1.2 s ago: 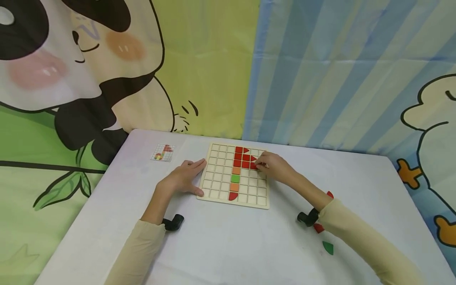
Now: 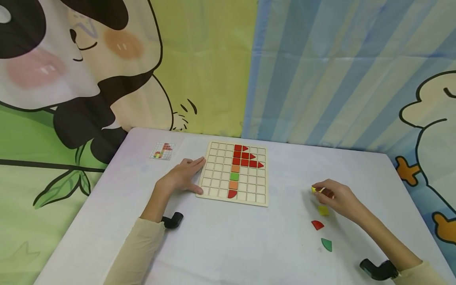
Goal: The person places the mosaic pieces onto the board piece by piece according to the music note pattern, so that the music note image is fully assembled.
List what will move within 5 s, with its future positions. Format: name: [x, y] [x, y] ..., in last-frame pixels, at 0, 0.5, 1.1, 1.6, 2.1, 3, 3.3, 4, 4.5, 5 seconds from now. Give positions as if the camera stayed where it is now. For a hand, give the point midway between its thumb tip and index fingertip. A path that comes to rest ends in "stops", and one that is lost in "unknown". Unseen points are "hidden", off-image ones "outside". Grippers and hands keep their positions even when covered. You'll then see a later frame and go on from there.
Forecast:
yellow square tile: [314, 190] [314, 190] [316, 190] [317, 189] [286, 179] [222, 193] stops
right hand: [313, 195] [324, 198] [317, 194] [317, 194] [286, 181] [222, 194] [220, 200] [285, 200] [315, 209] [321, 214]

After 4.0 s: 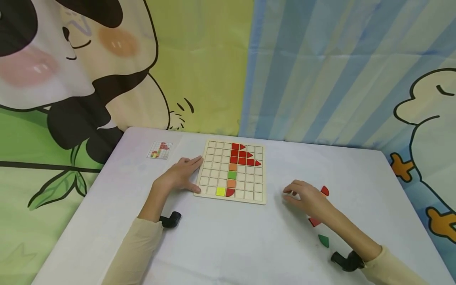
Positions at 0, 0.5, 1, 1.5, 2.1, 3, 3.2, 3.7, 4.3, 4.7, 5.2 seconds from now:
yellow square tile: [320, 207] [320, 207] [320, 207] [318, 207] [283, 190] [221, 183] stops
right hand: [282, 198] [312, 206] [317, 211] [316, 211] [280, 194] [220, 185] [220, 184] [218, 188] [269, 188] [318, 186] [322, 191]

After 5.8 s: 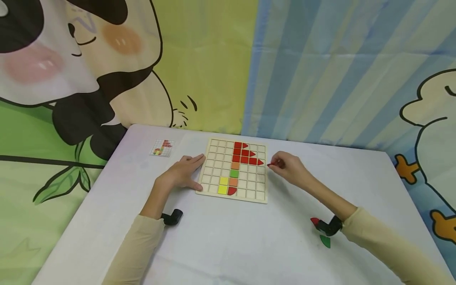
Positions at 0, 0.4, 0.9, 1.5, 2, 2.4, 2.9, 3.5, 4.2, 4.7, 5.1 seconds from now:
red quarter-circle tile: [271, 165] [233, 163] [226, 171] stops
red quarter-circle tile: [315, 221] [315, 221] [315, 221] [315, 221] [315, 221] [315, 221] [315, 221] [315, 221] [315, 216] [305, 199] [262, 177]
right hand: [270, 167] [232, 164] [222, 172] [220, 174] [220, 175] [220, 176] [263, 180] [313, 202] [311, 219] [302, 204] [259, 178]

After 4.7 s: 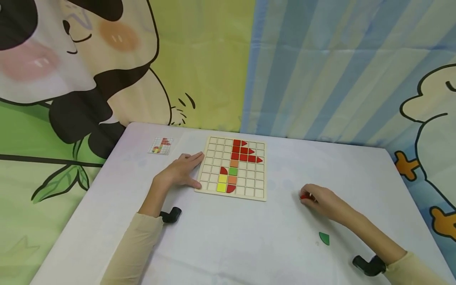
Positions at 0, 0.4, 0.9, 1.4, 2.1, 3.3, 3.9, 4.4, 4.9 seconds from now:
red quarter-circle tile: [304, 196] [260, 175] [216, 169] stops
right hand: [301, 202] [257, 175] [214, 169] [212, 171] [214, 172] [268, 190] [315, 194] [320, 197] [320, 197]

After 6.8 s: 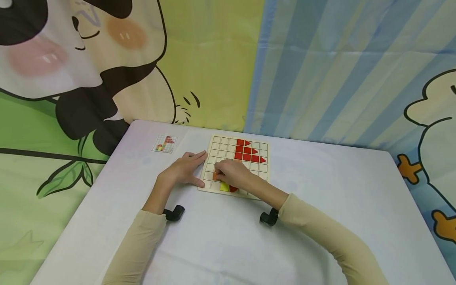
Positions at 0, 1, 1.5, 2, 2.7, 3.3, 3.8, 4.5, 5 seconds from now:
green quarter-circle tile: [327, 238] [327, 238] [327, 238] [327, 238] [323, 234] [277, 212] [247, 184] [214, 183] [215, 184]
right hand: [215, 178] [257, 188] [309, 217] [315, 235] [319, 239] [276, 213] [244, 186] [211, 186] [211, 189]

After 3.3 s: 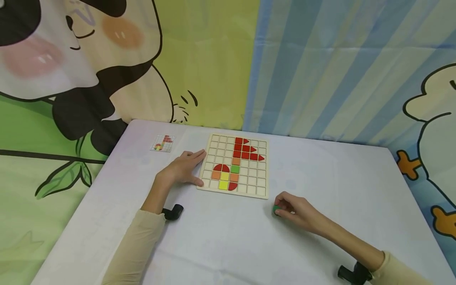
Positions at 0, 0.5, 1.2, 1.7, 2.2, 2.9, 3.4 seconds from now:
green quarter-circle tile: [276, 210] [245, 182] [213, 182] stops
right hand: [274, 211] [243, 184] [209, 184] [210, 187] [211, 186] [213, 188] [232, 170]

